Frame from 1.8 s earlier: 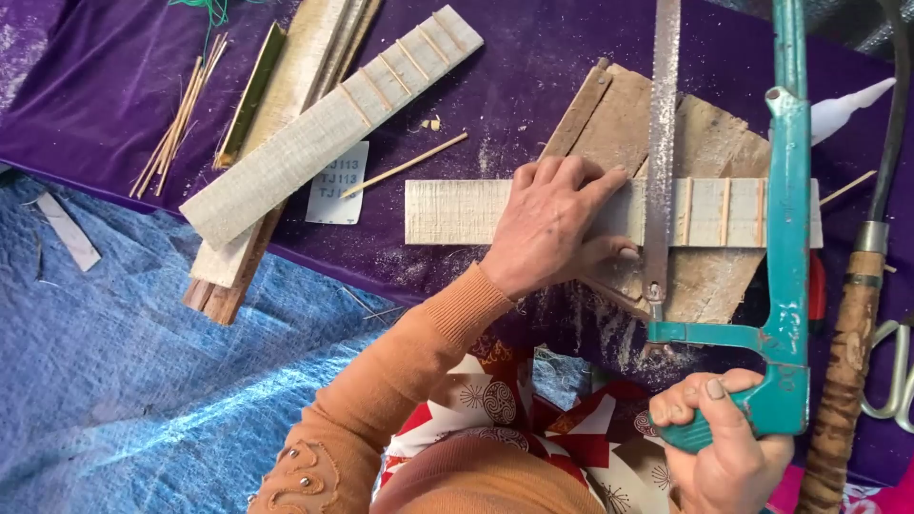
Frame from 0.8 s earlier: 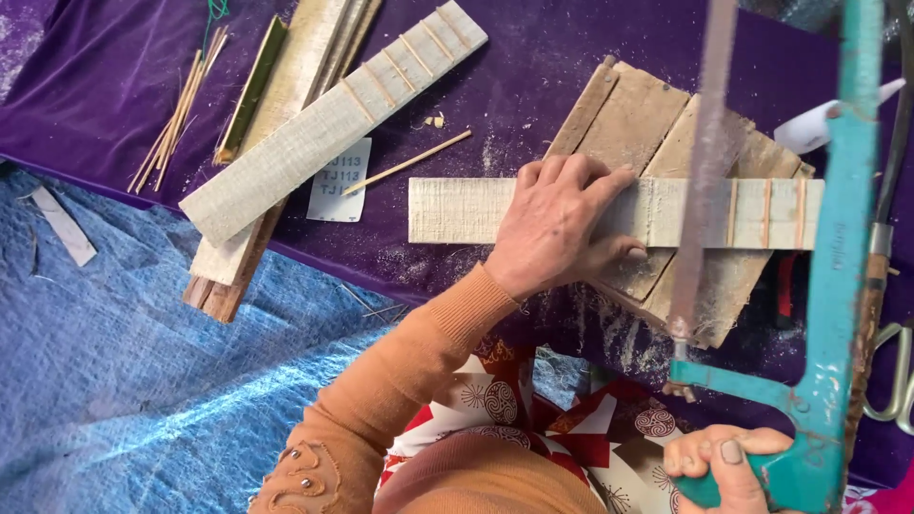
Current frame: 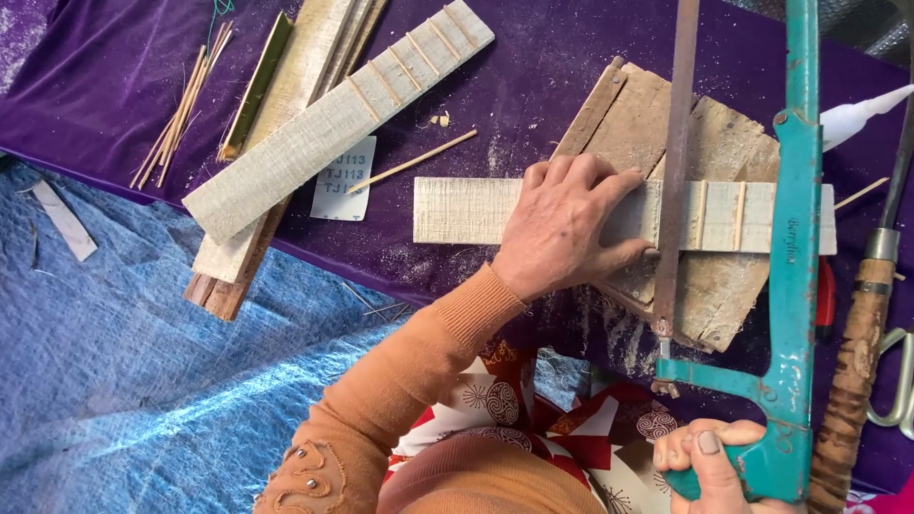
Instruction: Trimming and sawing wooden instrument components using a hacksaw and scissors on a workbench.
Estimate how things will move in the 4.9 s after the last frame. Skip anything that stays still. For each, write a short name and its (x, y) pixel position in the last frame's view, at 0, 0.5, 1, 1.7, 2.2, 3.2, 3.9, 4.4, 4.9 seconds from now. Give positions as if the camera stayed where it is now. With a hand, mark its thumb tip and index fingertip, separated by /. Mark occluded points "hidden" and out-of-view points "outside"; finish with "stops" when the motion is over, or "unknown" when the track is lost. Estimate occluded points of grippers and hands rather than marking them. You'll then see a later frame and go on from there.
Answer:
teal hacksaw: (795, 221) (794, 229) (788, 214) (795, 167) (795, 155) (797, 150) (810, 136) (711, 211) (638, 210)
right hand: (704, 432)/(702, 446) (704, 445)/(727, 432) (689, 419)/(712, 400) (695, 359)/(694, 368) (696, 350)/(693, 348) (699, 337)/(708, 347) (725, 321)/(723, 328) (656, 414)/(674, 416) (620, 420)/(645, 419)

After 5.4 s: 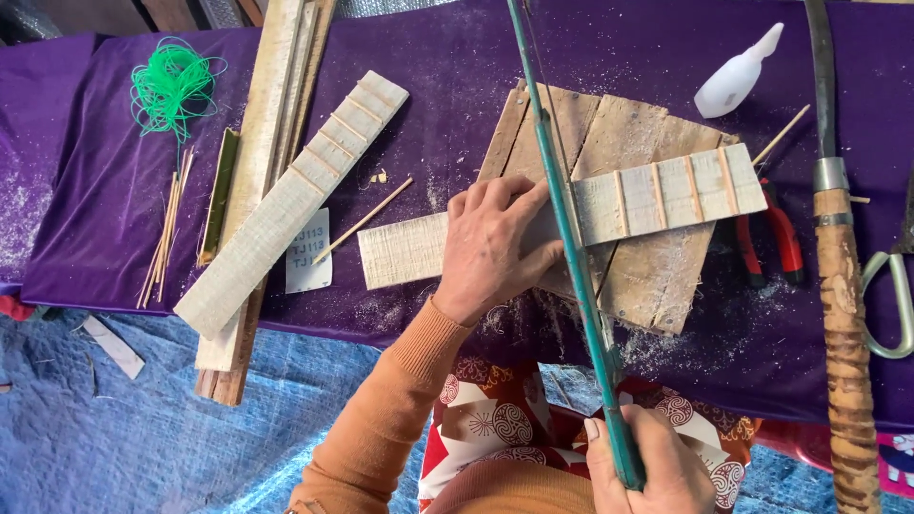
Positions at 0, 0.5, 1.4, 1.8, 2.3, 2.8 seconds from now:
teal hacksaw: (563, 211) (568, 193) (539, 196) (538, 181) (531, 178) (525, 167)
left hand: (571, 245)/(551, 187) (581, 253)/(556, 180) (552, 244)/(550, 205) (549, 243)/(548, 203) (553, 242)/(546, 205) (544, 238)/(542, 207)
right hand: (592, 420)/(617, 417) (595, 404)/(616, 394) (575, 401)/(590, 397) (561, 378)/(579, 366) (557, 372)/(573, 365) (553, 360)/(567, 348)

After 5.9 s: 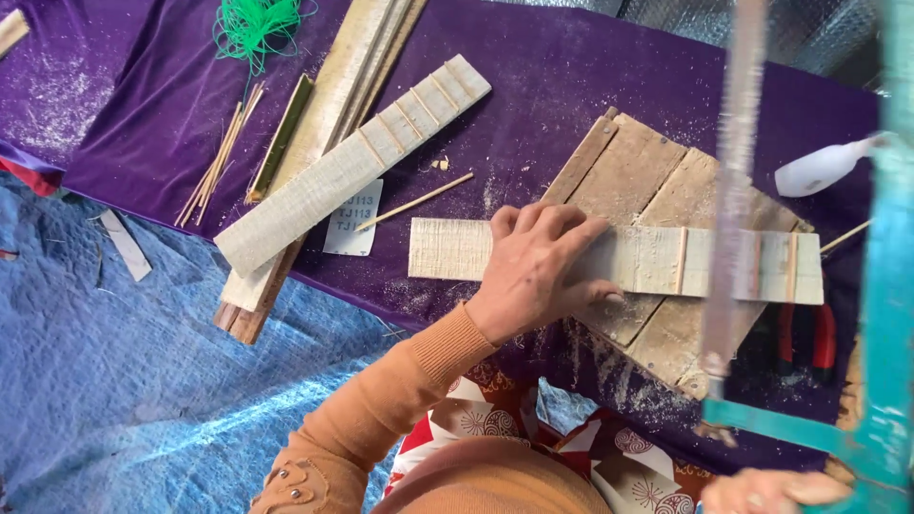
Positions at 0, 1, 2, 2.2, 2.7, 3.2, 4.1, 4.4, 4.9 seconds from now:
teal hacksaw: (894, 228) (771, 247) (750, 222) (773, 242) (760, 228) (766, 223) (758, 185) (764, 236) (760, 245)
right hand: (819, 490)/(855, 493) (698, 461)/(714, 468) (673, 423)/(672, 441) (685, 456)/(699, 473) (671, 420)/(645, 470) (680, 414)/(653, 439) (674, 376)/(678, 388) (688, 430)/(681, 466) (683, 444)/(683, 456)

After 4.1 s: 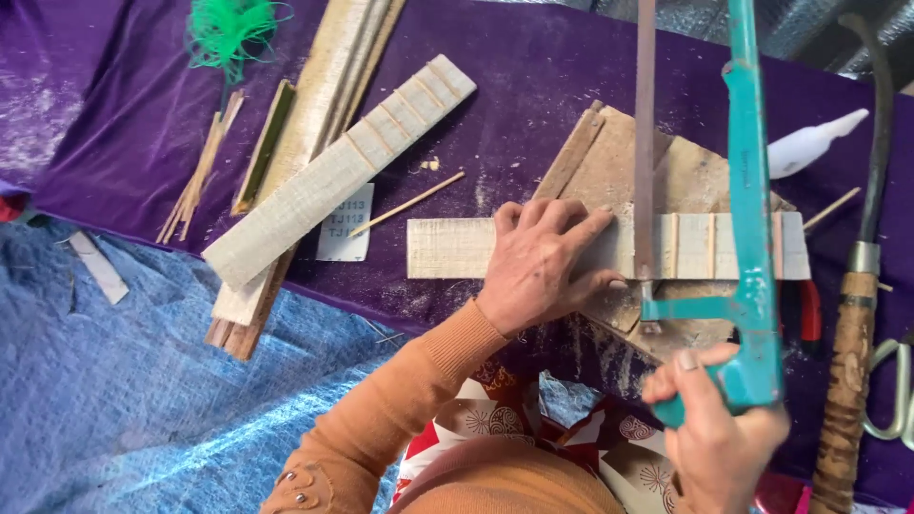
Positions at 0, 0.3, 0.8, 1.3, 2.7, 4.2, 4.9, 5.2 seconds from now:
teal hacksaw: (750, 164) (756, 213) (754, 222) (753, 215) (626, 230) (617, 174) (602, 206) (619, 171)
left hand: (623, 280)/(610, 214) (622, 279)/(608, 214) (622, 282)/(610, 213) (624, 282)/(611, 210) (620, 273)/(617, 215) (615, 270)/(610, 233) (629, 291)/(621, 222) (610, 274)/(606, 234)
right hand: (681, 354)/(686, 365) (697, 405)/(693, 440) (695, 419)/(696, 431) (704, 415)/(707, 423) (622, 440)/(639, 432) (617, 367)/(627, 368) (602, 416)/(620, 403) (604, 365)/(622, 360)

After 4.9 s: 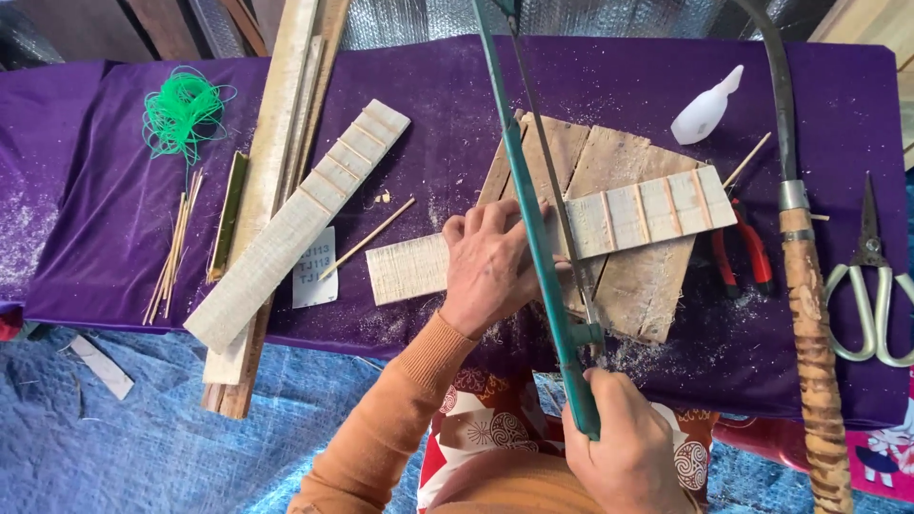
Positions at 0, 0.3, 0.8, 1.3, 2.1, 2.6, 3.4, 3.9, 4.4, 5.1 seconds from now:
teal hacksaw: (530, 200) (533, 166) (531, 217) (553, 251) (501, 181) (507, 183) (686, 188) (674, 190) (673, 199) (629, 155)
left hand: (572, 271)/(550, 210) (552, 260)/(541, 225) (569, 266)/(550, 207) (545, 259)/(542, 225) (564, 273)/(545, 211) (566, 267)/(547, 206) stops
right hand: (575, 394)/(587, 377) (564, 344)/(578, 336) (575, 408)/(588, 395) (590, 443)/(604, 438) (566, 366)/(561, 359) (574, 369)/(567, 351) (692, 393)/(702, 385) (682, 394)/(694, 385) (680, 400)/(690, 406) (635, 344)/(640, 342)

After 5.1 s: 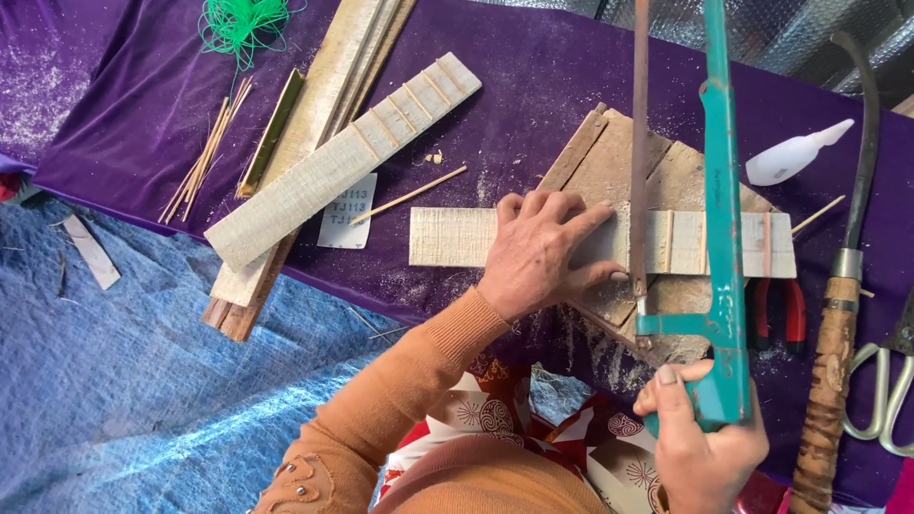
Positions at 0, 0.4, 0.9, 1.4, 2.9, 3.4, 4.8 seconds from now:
teal hacksaw: (721, 178) (725, 207) (741, 221) (752, 237) (756, 227) (765, 242) (735, 241)
right hand: (669, 369)/(674, 368) (670, 395)/(659, 415) (679, 409)/(678, 414) (689, 424)/(688, 440) (684, 403)/(695, 415) (699, 426)/(719, 417) (680, 434)/(678, 443)

